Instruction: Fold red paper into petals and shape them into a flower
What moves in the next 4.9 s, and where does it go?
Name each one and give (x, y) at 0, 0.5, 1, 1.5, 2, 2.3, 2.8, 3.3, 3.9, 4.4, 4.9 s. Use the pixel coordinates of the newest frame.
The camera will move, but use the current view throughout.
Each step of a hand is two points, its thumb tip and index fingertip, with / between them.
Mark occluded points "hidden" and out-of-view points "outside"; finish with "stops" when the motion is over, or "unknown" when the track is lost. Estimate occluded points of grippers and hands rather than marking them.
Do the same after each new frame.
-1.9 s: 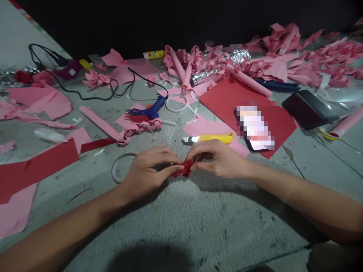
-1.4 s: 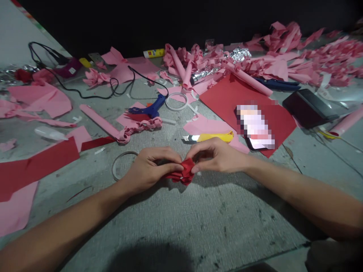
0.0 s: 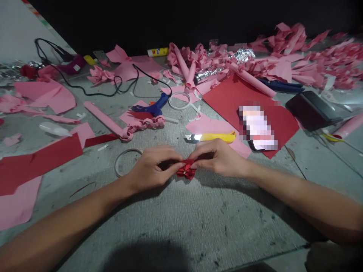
red paper flower: (186, 169) (186, 167) (187, 163) (186, 162) (184, 155) (185, 158) (185, 164) (188, 171) (189, 170) (186, 171) (189, 168)
left hand: (183, 163)/(184, 166) (183, 162)/(185, 163) (180, 157)/(185, 157) (179, 154)/(180, 149) (179, 152)/(180, 144) (183, 159)/(184, 148) (186, 170)/(186, 161) (190, 176)/(187, 173) (191, 168)/(190, 169) (190, 167)/(187, 169) (187, 163)/(186, 166)
right hand: (190, 166)/(187, 166) (192, 161)/(188, 163) (193, 156)/(187, 158) (190, 157)/(185, 158) (191, 161)/(185, 149) (185, 162)/(184, 150) (190, 167)/(184, 160) (188, 177)/(187, 169) (188, 167)/(193, 166) (186, 173)/(189, 168) (187, 167)/(187, 167)

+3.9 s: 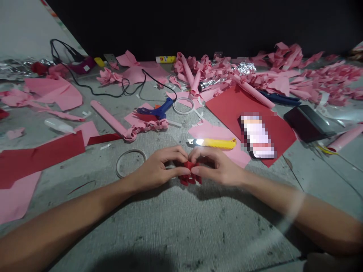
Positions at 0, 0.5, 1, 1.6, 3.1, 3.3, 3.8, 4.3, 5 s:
left hand: (192, 172)/(192, 172) (192, 170)/(188, 172) (189, 167)/(188, 169) (187, 166)/(187, 165) (187, 163)/(189, 167) (187, 164)/(189, 168) (190, 169)/(190, 170) (191, 169)/(189, 172) (188, 164)/(189, 167)
right hand: (190, 171)/(194, 169) (188, 176)/(190, 171) (188, 170)/(188, 170) (191, 167)/(194, 165) (193, 172)/(189, 169) (191, 174)/(192, 172) (190, 178)/(191, 175) (190, 176)/(189, 174) (191, 169)/(191, 170)

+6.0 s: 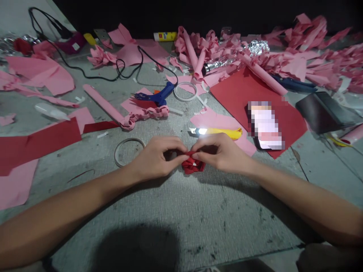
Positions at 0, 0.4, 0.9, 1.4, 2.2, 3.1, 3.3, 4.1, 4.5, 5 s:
red paper flower: (193, 162) (194, 166) (193, 163) (193, 163) (194, 159) (192, 150) (192, 144) (193, 151) stops
left hand: (188, 156)/(188, 159) (190, 158)/(191, 160) (188, 159)/(191, 160) (189, 157)/(190, 158) (180, 158)/(193, 158) (185, 150)/(185, 153) (182, 147)/(183, 150) (187, 150)/(187, 153) (185, 152)/(189, 154) (181, 153)/(193, 153)
right hand: (193, 155)/(190, 158) (195, 161)/(195, 162) (195, 161)/(195, 164) (198, 157)/(192, 160) (200, 151)/(193, 157) (196, 150)/(190, 128) (191, 156)/(189, 130) (190, 156)/(183, 141) (192, 156)/(185, 138) (192, 154)/(186, 139)

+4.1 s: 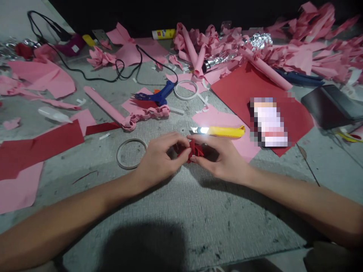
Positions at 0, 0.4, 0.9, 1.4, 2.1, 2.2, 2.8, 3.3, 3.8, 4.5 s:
red paper flower: (195, 150) (195, 152) (196, 149) (194, 151) (201, 159) (198, 167) (197, 165) (202, 166) (198, 160) (198, 159)
left hand: (188, 149)/(189, 153) (187, 152)/(191, 154) (183, 152)/(195, 153) (187, 147)/(187, 149) (190, 153)/(193, 154) (190, 154)/(192, 157) (192, 158)/(193, 157) (193, 160)/(193, 162) (189, 156)/(189, 157) (189, 156)/(186, 158)
right hand: (193, 156)/(185, 141) (194, 155)/(187, 137) (194, 153)/(187, 138) (196, 155)/(194, 146) (195, 153)/(196, 154) (194, 161)/(194, 162) (194, 154)/(194, 159) (196, 156)/(196, 161) (196, 158)/(190, 155) (196, 155)/(192, 155)

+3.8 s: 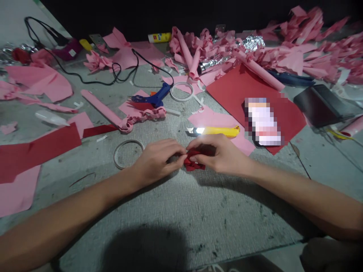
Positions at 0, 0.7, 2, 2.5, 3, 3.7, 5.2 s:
red paper flower: (193, 160) (194, 159) (186, 153) (185, 155) (184, 156) (190, 156) (192, 152)
left hand: (185, 156)/(185, 157) (185, 156)/(182, 159) (177, 145)/(181, 146) (179, 146)/(183, 147) (180, 147)/(183, 149) (183, 154)/(185, 154) (189, 156)/(190, 145)
right hand: (191, 157)/(186, 155) (192, 154)/(187, 155) (192, 152)/(184, 138) (196, 149)/(190, 151) (193, 152)/(187, 156) (198, 152)/(200, 159) (188, 150)/(186, 141)

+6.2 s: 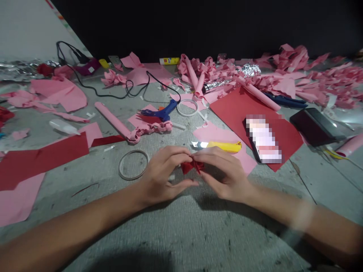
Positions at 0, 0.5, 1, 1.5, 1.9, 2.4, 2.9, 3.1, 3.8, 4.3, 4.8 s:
red paper flower: (192, 165) (195, 167) (195, 178) (202, 193) (203, 193) (202, 188) (201, 185) (199, 183) (200, 180) (201, 188) (203, 190)
left hand: (198, 182)/(192, 161) (194, 172)/(194, 167) (195, 172)/(191, 173) (197, 184)/(197, 185) (196, 185)/(194, 186) (200, 181)/(197, 182) (198, 175)/(196, 180) (197, 174)/(194, 179) (198, 172)/(194, 178) (200, 177)/(197, 181) (201, 180)/(195, 184)
right hand: (200, 172)/(191, 161) (196, 173)/(189, 165) (195, 176)/(193, 172) (197, 183)/(199, 185) (199, 183)/(203, 185) (197, 178)/(198, 178) (195, 172)/(197, 175) (193, 178)/(196, 174) (195, 180)/(200, 171) (195, 172)/(204, 184) (194, 186)/(210, 186)

